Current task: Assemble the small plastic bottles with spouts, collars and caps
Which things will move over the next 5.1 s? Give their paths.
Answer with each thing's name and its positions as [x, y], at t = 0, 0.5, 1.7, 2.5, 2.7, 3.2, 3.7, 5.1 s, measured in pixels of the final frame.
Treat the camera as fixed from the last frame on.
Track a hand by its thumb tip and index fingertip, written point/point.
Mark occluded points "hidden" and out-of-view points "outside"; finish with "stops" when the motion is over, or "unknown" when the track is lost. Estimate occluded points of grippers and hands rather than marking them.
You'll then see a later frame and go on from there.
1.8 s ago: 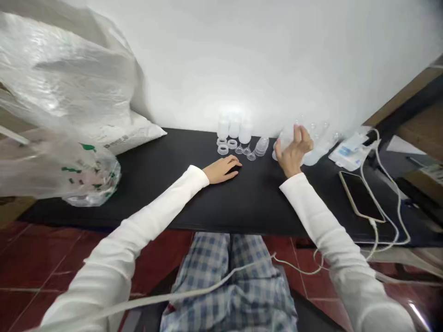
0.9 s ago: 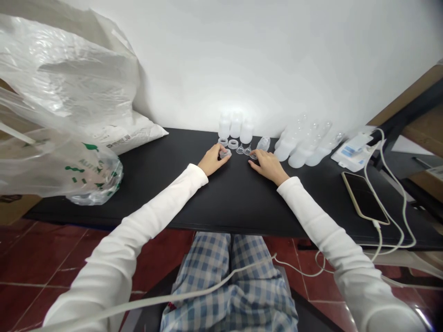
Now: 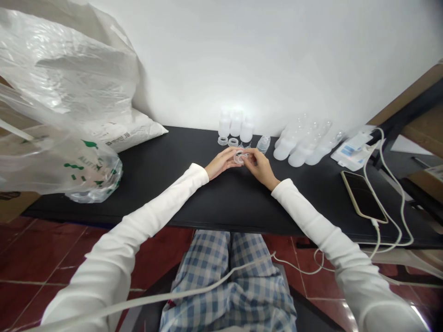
left hand: [238, 149]/[243, 151] [242, 159]/[239, 149] [242, 159]/[234, 154] [242, 157]/[235, 155] [242, 157]/[236, 157] [241, 157]/[237, 157] [240, 158]/[238, 158] [242, 157]/[236, 162]

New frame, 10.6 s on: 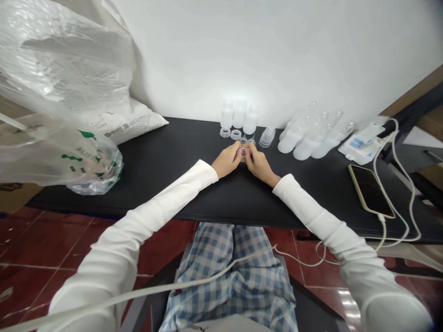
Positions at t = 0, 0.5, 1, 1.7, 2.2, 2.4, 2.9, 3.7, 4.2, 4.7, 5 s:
clear soft spout: [244, 153] [243, 154] [243, 154] [243, 152] [243, 152] [243, 153] [242, 150] [243, 148] [245, 148] [249, 149] [253, 150]
left hand: [244, 151]/[239, 155] [243, 151]/[237, 154] [243, 152]/[238, 154] [242, 156]/[236, 152] [242, 155]/[237, 152] [244, 151]/[237, 153] [243, 148]/[238, 148] [244, 153]/[242, 142] [245, 156]/[243, 141] [239, 146]/[234, 139] [224, 127]/[213, 118]
right hand: [243, 150]/[241, 152] [241, 152]/[241, 153] [242, 151]/[242, 152] [242, 152]/[242, 150] [241, 152]/[242, 151] [242, 150]/[243, 151] [241, 152]/[246, 143] [243, 150]/[243, 144] [245, 149]/[242, 145] [248, 146]/[247, 146] [254, 142]/[253, 148]

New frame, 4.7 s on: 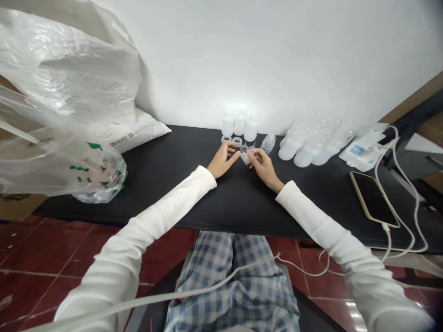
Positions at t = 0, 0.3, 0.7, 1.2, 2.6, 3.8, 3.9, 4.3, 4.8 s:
translucent white plastic bottle: [228, 124] [228, 124] [226, 123] [234, 147] [228, 151] [243, 163] [243, 164] [242, 160] [244, 159]
translucent plastic collar ring: [246, 158] [250, 157] [248, 157] [254, 147] [246, 152] [259, 164] [259, 165] [258, 160] [259, 159]
clear soft spout: [250, 157] [254, 157] [252, 156] [259, 148] [252, 153] [263, 164] [263, 164] hidden hidden
left hand: [240, 154]/[235, 146] [225, 135]/[214, 126] [231, 128]/[221, 126] [230, 157]/[230, 140] [226, 136]/[228, 153] [243, 172]/[243, 158] [243, 172]/[244, 159] [242, 167]/[242, 153] [244, 169]/[243, 157]
right hand: [248, 154]/[247, 154] [254, 150]/[254, 156] [252, 152]/[252, 154] [259, 149]/[261, 143] [252, 157]/[250, 156] [261, 149]/[256, 159] [259, 151]/[255, 159] [261, 152]/[252, 155] [262, 148]/[251, 154]

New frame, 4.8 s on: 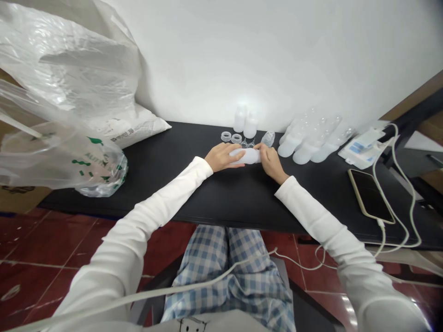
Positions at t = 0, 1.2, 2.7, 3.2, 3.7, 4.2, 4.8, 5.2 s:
translucent white plastic bottle: [244, 156] [227, 143] [243, 153] [239, 152] [245, 147] [269, 150] [291, 154] [294, 155]
translucent plastic collar ring: [258, 156] [243, 141] [260, 154] [257, 153] [260, 141] [278, 139] [301, 141] [302, 142]
clear soft spout: hidden [251, 141] [264, 154] [263, 152] [267, 138] [282, 133] hidden hidden
clear plastic dome cap: [269, 137] [268, 140] hidden [265, 152] [268, 139] [283, 133] [307, 134] [308, 135]
left hand: [243, 166]/[242, 153] [222, 131]/[221, 139] [244, 156]/[240, 149] [241, 151]/[236, 149] [241, 161]/[243, 141] [244, 169]/[251, 158] [244, 169]/[248, 162] [244, 169]/[247, 163]
right hand: [261, 145]/[250, 151] [270, 141]/[271, 132] unknown

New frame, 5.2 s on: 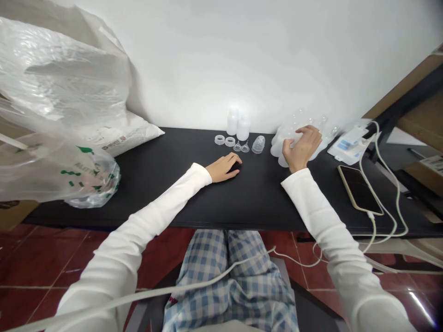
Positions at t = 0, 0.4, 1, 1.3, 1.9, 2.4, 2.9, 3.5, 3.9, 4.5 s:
translucent plastic collar ring: [219, 139] [219, 139] [220, 148] [224, 150] [226, 153] [228, 153] [234, 153] stops
clear soft spout: [237, 147] [237, 147] [237, 147] [239, 148] [231, 153] [233, 150] [235, 153] stops
left hand: [239, 171]/[241, 165] [225, 154]/[226, 139] [222, 151]/[221, 149] [228, 152]/[224, 148] [224, 142]/[228, 147] [228, 144]/[225, 149] [238, 155]/[232, 150] [236, 158]/[232, 152] [239, 156]/[232, 153] [238, 152]/[236, 151]
right hand: [289, 140]/[294, 133] [277, 143]/[276, 136] [238, 152]/[237, 143] [238, 152]/[239, 145] [231, 159]/[226, 156] [234, 153]/[234, 148] [235, 152]/[240, 148] [232, 156]/[235, 152] [232, 153]/[237, 154] [235, 151]/[237, 150]

